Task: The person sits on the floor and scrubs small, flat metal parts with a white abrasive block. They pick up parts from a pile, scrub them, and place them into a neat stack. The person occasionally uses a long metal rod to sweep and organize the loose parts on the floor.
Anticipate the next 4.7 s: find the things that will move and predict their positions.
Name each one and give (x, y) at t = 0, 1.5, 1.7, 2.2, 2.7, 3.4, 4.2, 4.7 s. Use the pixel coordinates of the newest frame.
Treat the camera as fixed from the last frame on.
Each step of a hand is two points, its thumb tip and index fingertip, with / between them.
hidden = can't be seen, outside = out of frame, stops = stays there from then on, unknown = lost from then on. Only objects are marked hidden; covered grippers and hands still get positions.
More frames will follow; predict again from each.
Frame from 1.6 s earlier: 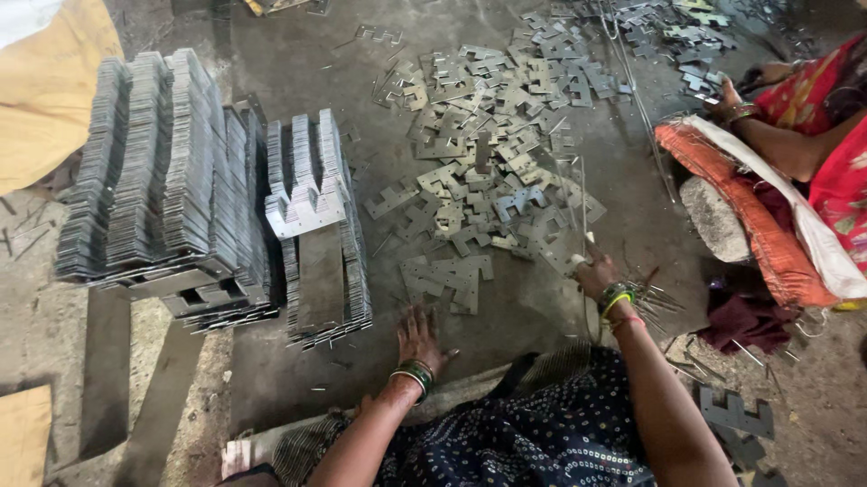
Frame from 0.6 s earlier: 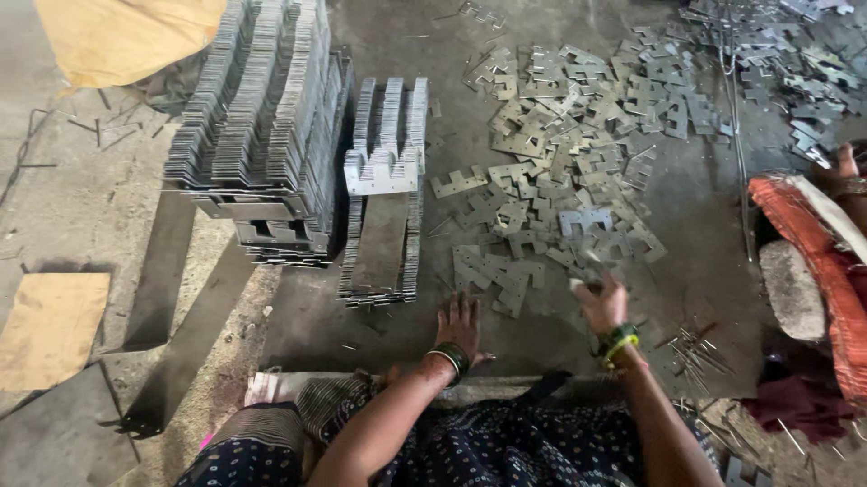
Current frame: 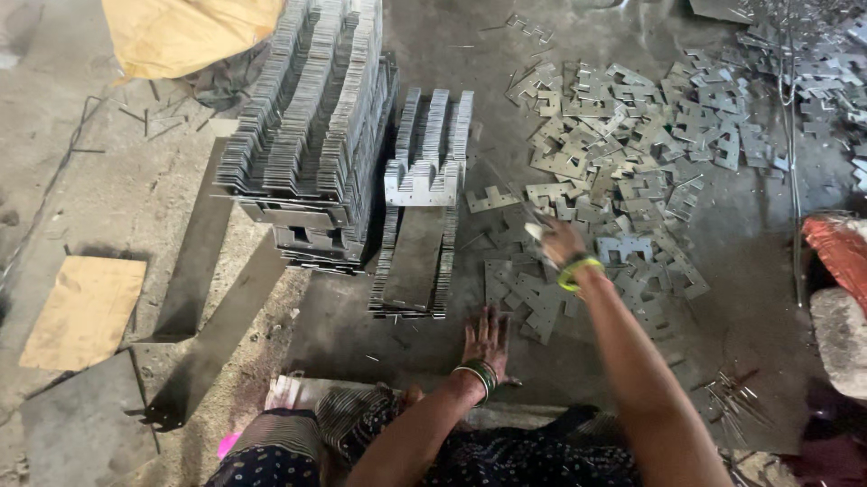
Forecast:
long bent metal rod: (516, 196) (579, 226) (549, 197) (608, 284) (587, 309) (692, 284) (647, 327) (743, 338)
pile of loose notched metal plates: (585, 241) (593, 245) (592, 241) (593, 252) (591, 269) (589, 266) (589, 280) (588, 286)
left hand: (517, 384)/(504, 314) (518, 385)/(505, 316) (517, 383)/(504, 315) (519, 381)/(506, 316) (518, 383)/(508, 317) (518, 383)/(511, 324) (521, 384)/(518, 329) (523, 382)/(521, 326)
right hand: (541, 239)/(534, 226) (580, 265)/(592, 249) (545, 239)/(552, 222) (660, 355)/(663, 332) (620, 363)/(626, 335) (698, 335)/(709, 314) (666, 414)/(677, 382) (741, 421)/(760, 391)

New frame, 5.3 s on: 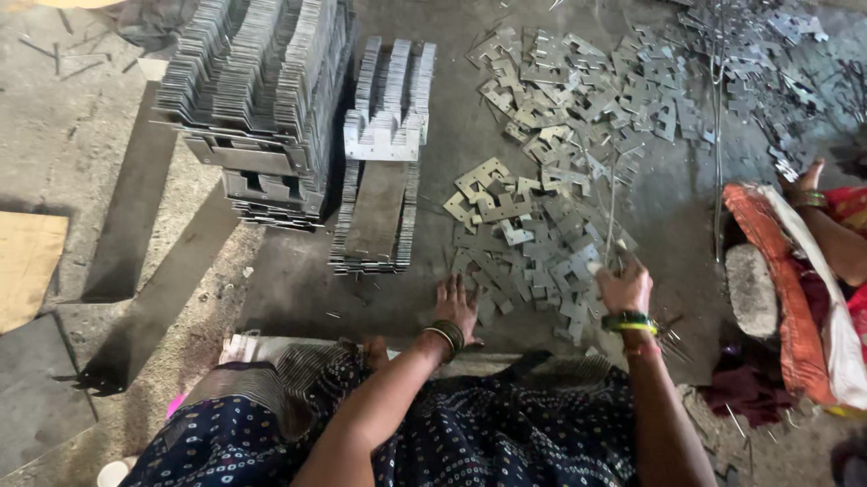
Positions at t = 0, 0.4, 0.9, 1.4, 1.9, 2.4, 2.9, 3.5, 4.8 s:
long bent metal rod: (610, 210) (586, 154) (604, 264) (674, 246) (680, 270) stops
small stack of notched metal plates: hidden hidden hidden hidden hidden (504, 301) (483, 296) (484, 292) (496, 312)
left hand: (480, 344)/(477, 284) (477, 346)/(476, 284) (477, 343)/(478, 284) (474, 335)/(480, 288) (472, 326)/(483, 290) (519, 303)/(503, 296) (491, 269)/(488, 276) (475, 261)/(483, 268) (494, 276)/(488, 287)
right hand: (600, 273)/(620, 246) (578, 209)/(591, 191) (615, 349)/(622, 316) (653, 304)/(681, 288) (625, 309)/(634, 297) (619, 291)/(629, 283) (561, 263)/(579, 243) (536, 281)/(540, 260) (571, 322)/(612, 313)

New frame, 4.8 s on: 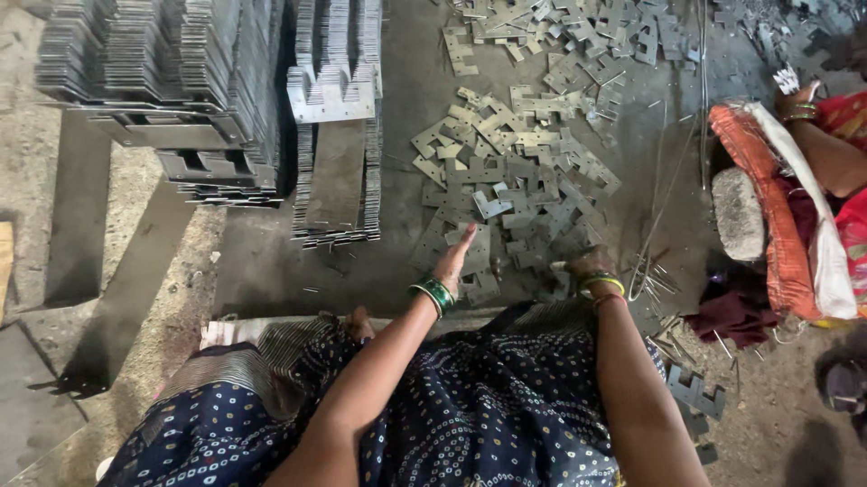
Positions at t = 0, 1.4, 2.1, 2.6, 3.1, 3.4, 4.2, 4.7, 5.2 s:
small stack of notched metal plates: (475, 262) (475, 262) (464, 260) (466, 253) (465, 255) (467, 257) (464, 258) (456, 263) (465, 264)
left hand: (469, 226)/(466, 237) (463, 227)/(477, 228) (462, 233)/(468, 239) (453, 228)/(462, 234) stops
right hand: (554, 263)/(596, 249) (537, 254)/(541, 231) (515, 250)/(522, 238) (568, 240)/(595, 243) (564, 243)/(605, 243) (573, 244)/(596, 246) (547, 215)/(572, 203) (568, 210)/(586, 207) (542, 239)/(543, 223)

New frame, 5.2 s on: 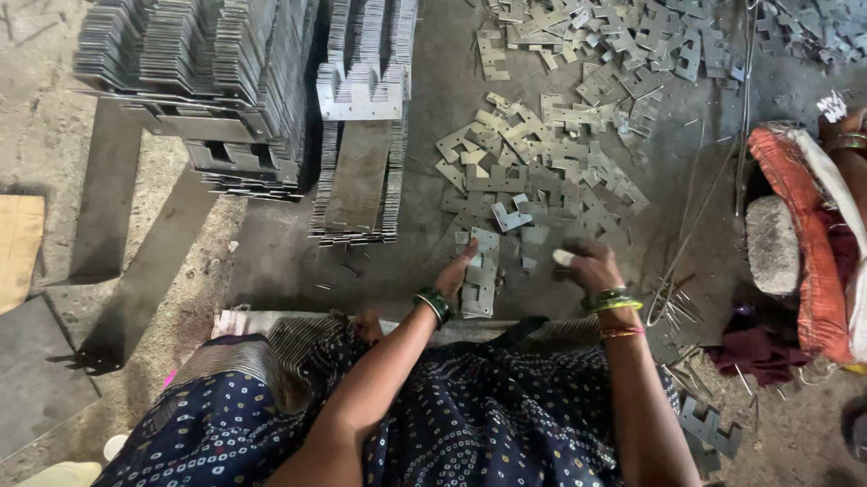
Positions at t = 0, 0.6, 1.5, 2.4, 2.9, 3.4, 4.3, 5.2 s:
small stack of notched metal plates: (480, 273) (477, 272) (478, 275) (471, 268) (471, 270) (475, 270) (465, 264) (469, 263)
left hand: (467, 241)/(476, 247) (467, 247)/(472, 247) (458, 241)/(484, 257) (451, 240)/(452, 244) (440, 238)/(472, 240) (468, 251)/(482, 249) (474, 264)/(473, 260) (452, 248)/(473, 237)
right hand: (561, 255)/(563, 239) (609, 277)/(617, 252) (542, 250)/(555, 236) (521, 239)/(555, 223) (534, 253)/(534, 230) (544, 279)/(534, 251) (532, 287)/(524, 268) (521, 267)/(524, 244)

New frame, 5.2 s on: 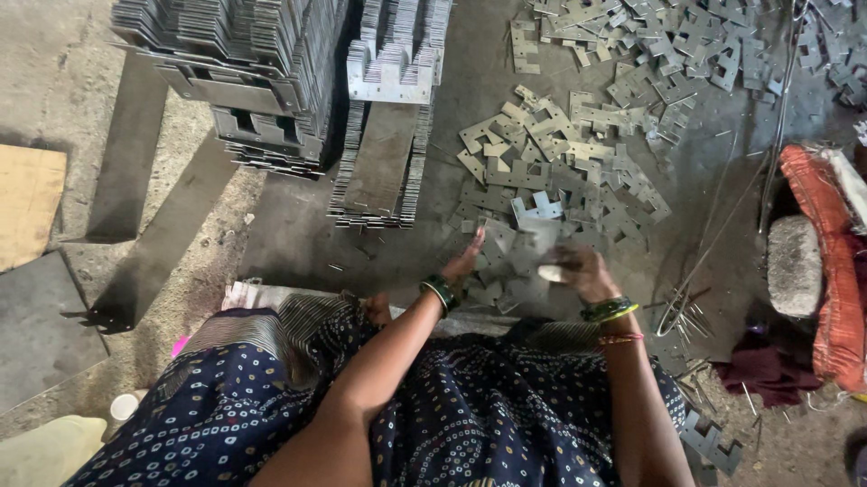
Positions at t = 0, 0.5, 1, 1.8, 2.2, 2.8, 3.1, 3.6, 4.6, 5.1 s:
left hand: (474, 246)/(495, 237) (480, 241)/(487, 236) (478, 238)/(480, 236) (466, 234)/(487, 225) (484, 238)/(489, 235) (480, 239)/(487, 236) (499, 260)/(506, 260) (491, 255)/(503, 255) (490, 247)/(501, 246) (487, 245)/(500, 237)
right hand: (543, 272)/(548, 249) (584, 246)/(606, 223) (552, 232)/(572, 202) (562, 261)/(572, 253) (561, 259)/(592, 250) (583, 254)/(597, 244) (570, 242)/(606, 240) (578, 245)/(616, 234) (587, 248)/(620, 235) (592, 244)/(587, 230)

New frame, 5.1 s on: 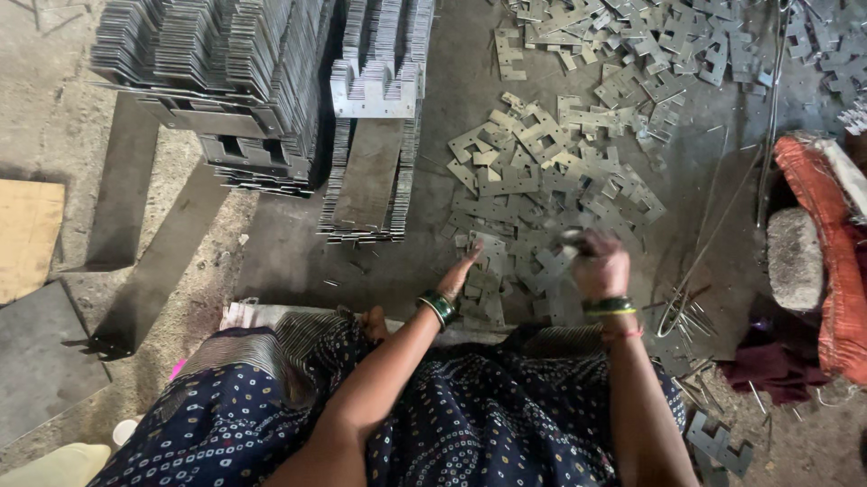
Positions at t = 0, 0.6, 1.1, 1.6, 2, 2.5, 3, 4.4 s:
small stack of notched metal plates: (484, 276) (484, 274) (484, 275) (479, 272) (485, 273) (481, 278) (483, 274) (527, 193)
left hand: (477, 255)/(490, 246) (476, 254)/(487, 246) (475, 251)/(489, 246) (467, 249)/(481, 244) (455, 246)/(475, 241) (485, 277)/(485, 246) (480, 265)/(494, 264) (493, 223)/(515, 181)
right hand: (581, 250)/(575, 236) (544, 266)/(580, 249) (557, 265)/(581, 247) (544, 284)/(555, 261) (549, 281)/(555, 264) (559, 260)/(569, 246) (551, 267)/(553, 241) (533, 268)/(537, 254)

